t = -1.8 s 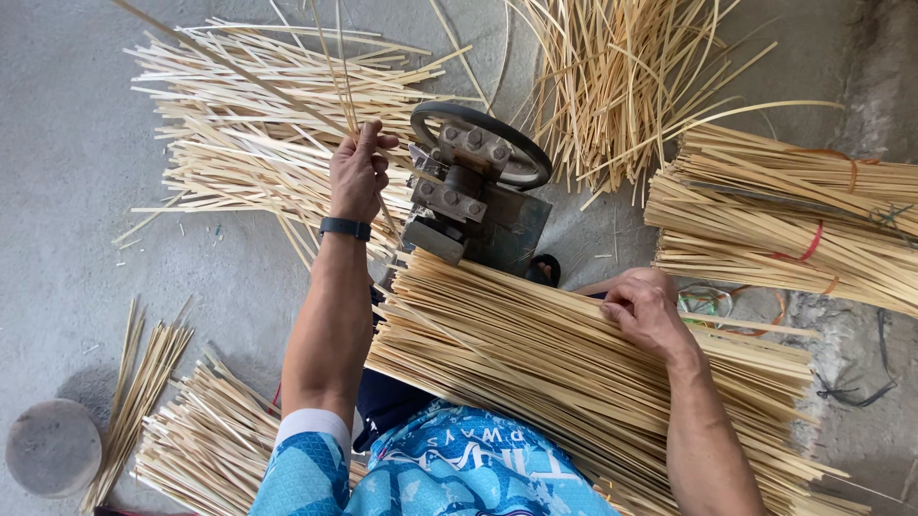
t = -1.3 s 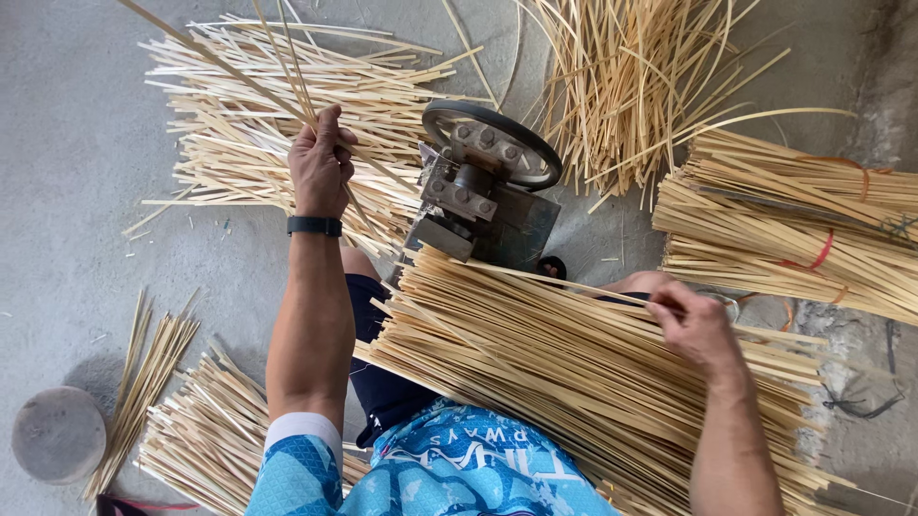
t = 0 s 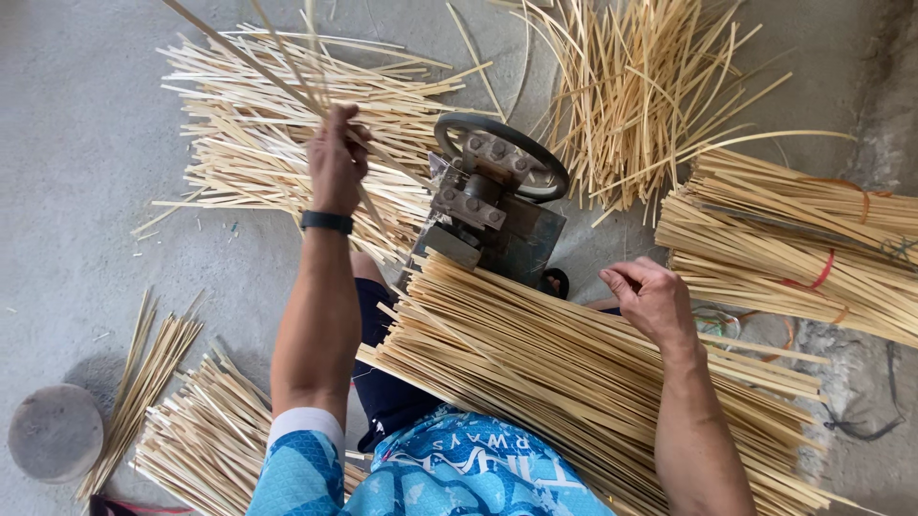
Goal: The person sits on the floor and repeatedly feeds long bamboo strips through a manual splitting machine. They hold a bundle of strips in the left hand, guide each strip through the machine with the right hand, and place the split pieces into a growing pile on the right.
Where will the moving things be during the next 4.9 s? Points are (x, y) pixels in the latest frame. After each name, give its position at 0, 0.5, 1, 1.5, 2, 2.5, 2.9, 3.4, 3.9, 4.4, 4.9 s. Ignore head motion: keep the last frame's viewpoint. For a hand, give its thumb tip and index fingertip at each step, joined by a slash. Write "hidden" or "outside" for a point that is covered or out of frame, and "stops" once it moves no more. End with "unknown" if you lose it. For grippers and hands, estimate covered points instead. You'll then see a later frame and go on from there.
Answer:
handful of split bamboo strips: (318, 107) (370, 170) (339, 223) (315, 218) (261, 239) (247, 259) (234, 202) (264, 197) (271, 176) (356, 155) (292, 121)
long flat bamboo strip: (294, 72) (446, 101) (573, 109) (678, 134) (637, 134) hidden hidden hidden hidden hidden hidden
long flat bamboo strip: hidden hidden hidden hidden hidden hidden hidden hidden (689, 303) (573, 255) (260, 94)
left hand: (336, 107)/(359, 110) (385, 218)/(420, 214) (360, 288)/(375, 292) (348, 272)/(375, 268) (308, 296)/(331, 293) (285, 274)/(298, 254) (281, 195)/(293, 187) (289, 230)/(303, 216) (288, 220)/(316, 212) (388, 161)/(395, 163) (328, 121)/(336, 130)
right hand: (601, 276)/(605, 271) (475, 132)/(472, 105) (655, 60)/(679, 55) (774, 133)/(755, 128) (812, 115)/(790, 121) (687, 187)/(703, 156) (621, 279)/(622, 270) (605, 326)/(609, 314) (689, 303)/(696, 299) (620, 276)/(625, 276) (586, 316)/(588, 307)

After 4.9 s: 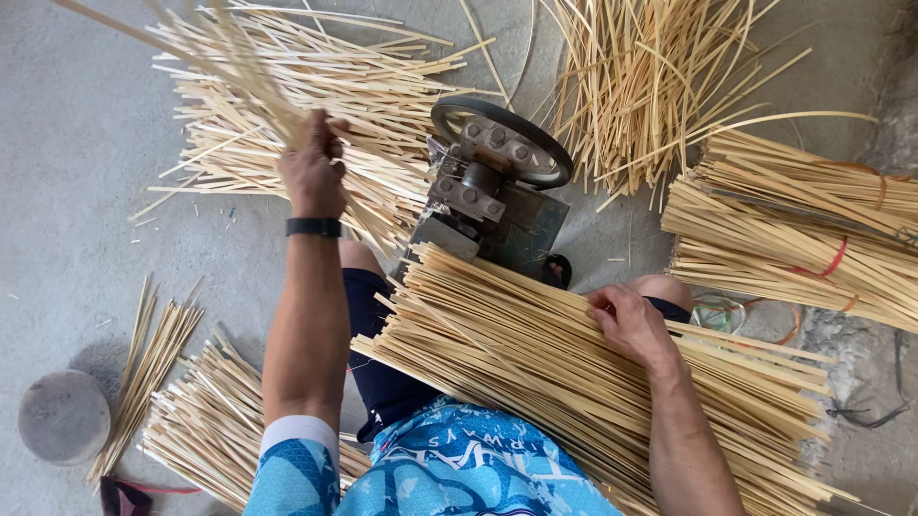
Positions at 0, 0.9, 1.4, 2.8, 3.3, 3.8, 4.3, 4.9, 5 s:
handful of split bamboo strips: (280, 112) (382, 161) (268, 207) (304, 138) (324, 119) (210, 109) (339, 180) (200, 182) (204, 168)
long flat bamboo strip: (244, 83) (484, 104) (528, 195) hidden hidden hidden hidden hidden hidden
long flat bamboo strip: hidden hidden hidden (705, 300) (433, 174) (218, 103) (594, 198) hidden hidden
left hand: (318, 110)/(327, 120) (404, 212)/(420, 226) (311, 297)/(335, 307) (364, 162)/(362, 179) (374, 136)/(379, 142) (251, 87)/(280, 93) (378, 257)/(398, 260) (222, 185)/(263, 190) (235, 186)/(270, 181)
right hand: (591, 310)/(592, 300) (525, 280)/(531, 242) (674, 152)/(687, 159) (605, 252)/(625, 269) (593, 277)/(601, 279) (582, 299)/(592, 271) (554, 200)/(557, 193) (581, 288)/(586, 273) (563, 305)/(564, 296)

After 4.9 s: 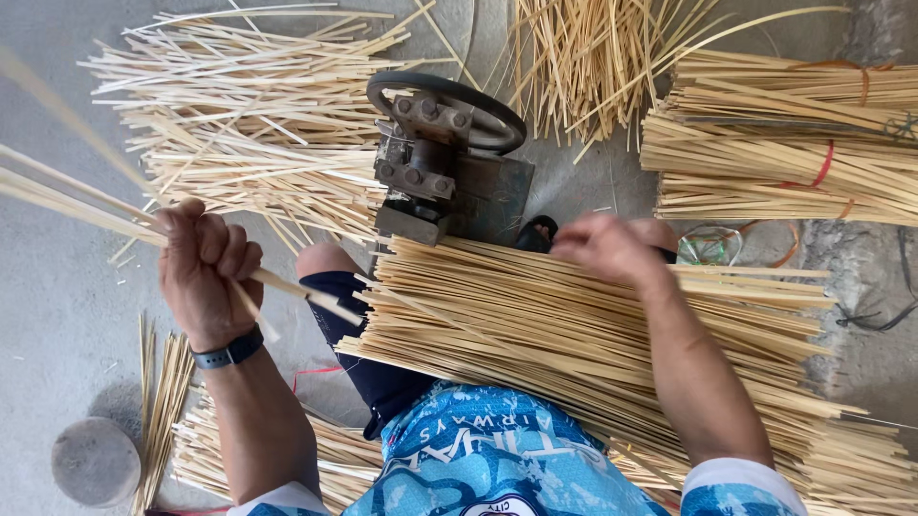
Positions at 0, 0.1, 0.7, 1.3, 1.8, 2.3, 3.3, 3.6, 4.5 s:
handful of split bamboo strips: (129, 218) (131, 202) (184, 175) (302, 118) (233, 112) (200, 131) (309, 156) (159, 215) (136, 208)
long flat bamboo strip: hidden (657, 285) (676, 255) (498, 189) (205, 97) hidden hidden hidden hidden
long flat bamboo strip: hidden hidden hidden hidden hidden (698, 244) (441, 79) (411, 156) hidden
left hand: (155, 216)/(200, 213) (170, 214)/(207, 202) (235, 191)/(255, 217) (353, 132)/(358, 143) (282, 110)/(294, 119) (240, 137)/(271, 136) (357, 222)/(377, 243) (255, 289)/(287, 304) (177, 202)/(213, 195)
right hand: (559, 249)/(562, 232) (544, 270)/(544, 260) (607, 246)/(608, 245) (566, 211)/(573, 206) (556, 263)/(559, 260) (642, 228)/(647, 222) (405, 212)/(394, 180) (572, 54)/(579, 65) (549, 253)/(551, 237)

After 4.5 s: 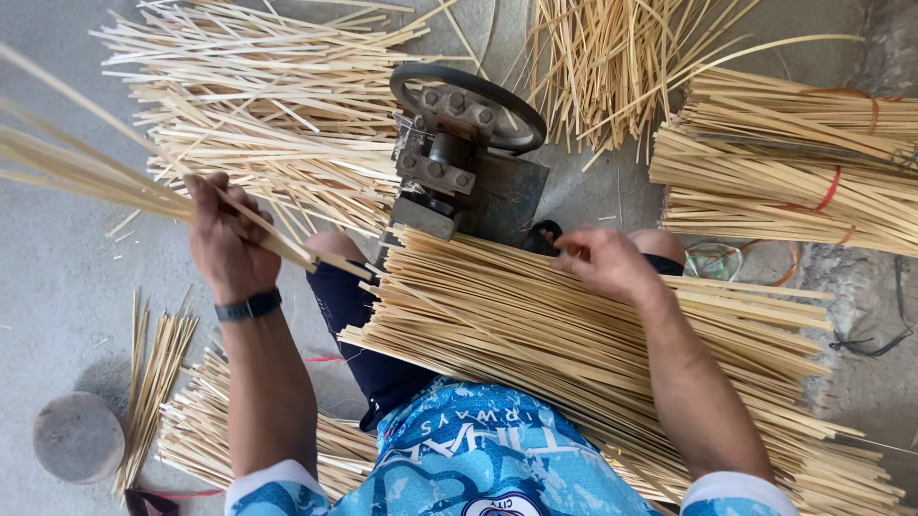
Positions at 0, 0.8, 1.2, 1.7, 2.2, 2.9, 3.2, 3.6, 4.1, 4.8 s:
handful of split bamboo strips: (143, 189) (231, 140) (245, 138) (272, 120) (307, 109) (171, 94) (181, 107) (208, 107) (237, 122) (285, 115)
long flat bamboo strip: hidden hidden (668, 257) (606, 220) (518, 195) (185, 87) hidden hidden hidden hidden
long flat bamboo strip: hidden hidden hidden hidden hidden hidden hidden hidden (686, 252) (593, 228)
left hand: (185, 186)/(222, 181) (271, 155)/(296, 156) (287, 153)/(308, 155) (330, 141)/(335, 148) (363, 134)/(365, 135) (210, 77)/(227, 79) (208, 102)/(242, 102) (245, 110)/(276, 113) (261, 128)/(279, 137) (343, 137)/(340, 141)
right hand: (555, 261)/(558, 246) (521, 253)/(525, 251) (585, 234)/(596, 236) (601, 206)/(626, 223) (551, 204)/(577, 217) (542, 305)/(544, 295) (561, 292)/(559, 285) (560, 301)/(561, 286) (631, 239)/(635, 236) (582, 236)/(585, 223)

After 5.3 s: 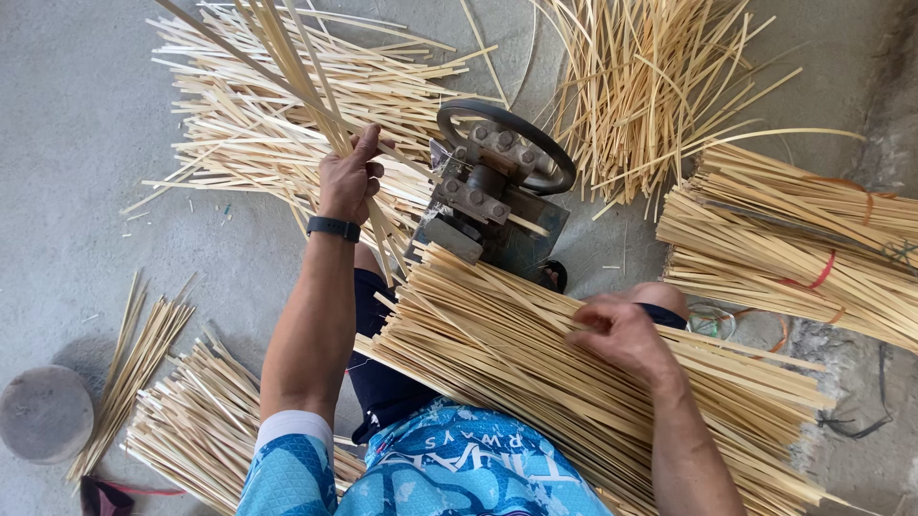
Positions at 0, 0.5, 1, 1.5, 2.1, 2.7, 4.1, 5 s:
handful of split bamboo strips: (323, 115) (297, 102) (265, 186) (238, 154) (229, 122) (294, 126) (255, 98) (341, 108)
long flat bamboo strip: (351, 129) (365, 87) (461, 210) hidden hidden hidden hidden hidden
long flat bamboo strip: hidden hidden hidden hidden hidden hidden (665, 298) (596, 248)
left hand: (373, 129)/(379, 137) (343, 106)/(354, 122) (311, 258)/(333, 265) (283, 212)/(307, 225) (268, 142)/(287, 148) (334, 140)/(350, 154) (278, 96)/(312, 102) (380, 125)/(383, 136)
right hand: (574, 329)/(576, 321) (560, 288)/(576, 250) (638, 163)/(640, 171) (707, 199)/(738, 180) (576, 311)/(585, 306) (631, 273)/(638, 278) (630, 303)/(630, 293) (598, 257)/(602, 256)

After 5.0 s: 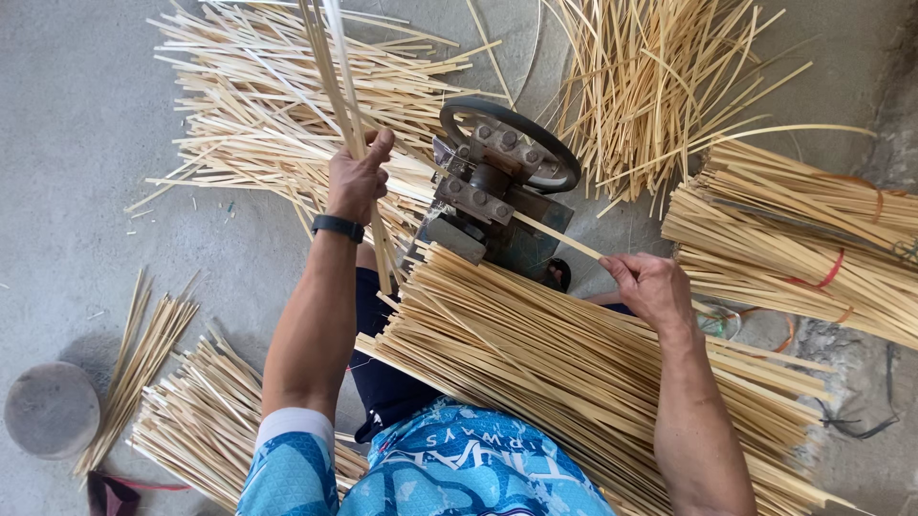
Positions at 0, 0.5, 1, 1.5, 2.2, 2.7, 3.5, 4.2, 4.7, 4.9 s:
handful of split bamboo strips: (347, 115) (247, 106) (439, 157) (252, 133) (291, 146) (319, 135) (346, 113) (539, 69) (329, 88) (287, 114)
long flat bamboo strip: (602, 258) (240, 91) (543, 201) (700, 300) (391, 146) hidden hidden hidden hidden hidden
long flat bamboo strip: hidden hidden hidden hidden hidden (723, 318) (578, 244) (674, 65) (724, 260) (711, 297)
left hand: (386, 133)/(389, 143) (282, 95)/(287, 107) (446, 239)/(461, 235) (283, 152)/(318, 151) (321, 176)/(325, 146) (353, 155)/(363, 165) (393, 131)/(399, 138) (602, 114)/(605, 96) (373, 70)/(396, 82) (329, 108)/(351, 121)
right hand: (604, 265)/(608, 264) (585, 328)/(589, 314) (536, 267)/(541, 218) (688, 298)/(695, 295) (546, 299)/(550, 296) (666, 281)/(665, 272) (597, 258)/(599, 249) (680, 156)/(705, 72) (760, 280)/(743, 297) (657, 277)/(675, 296)

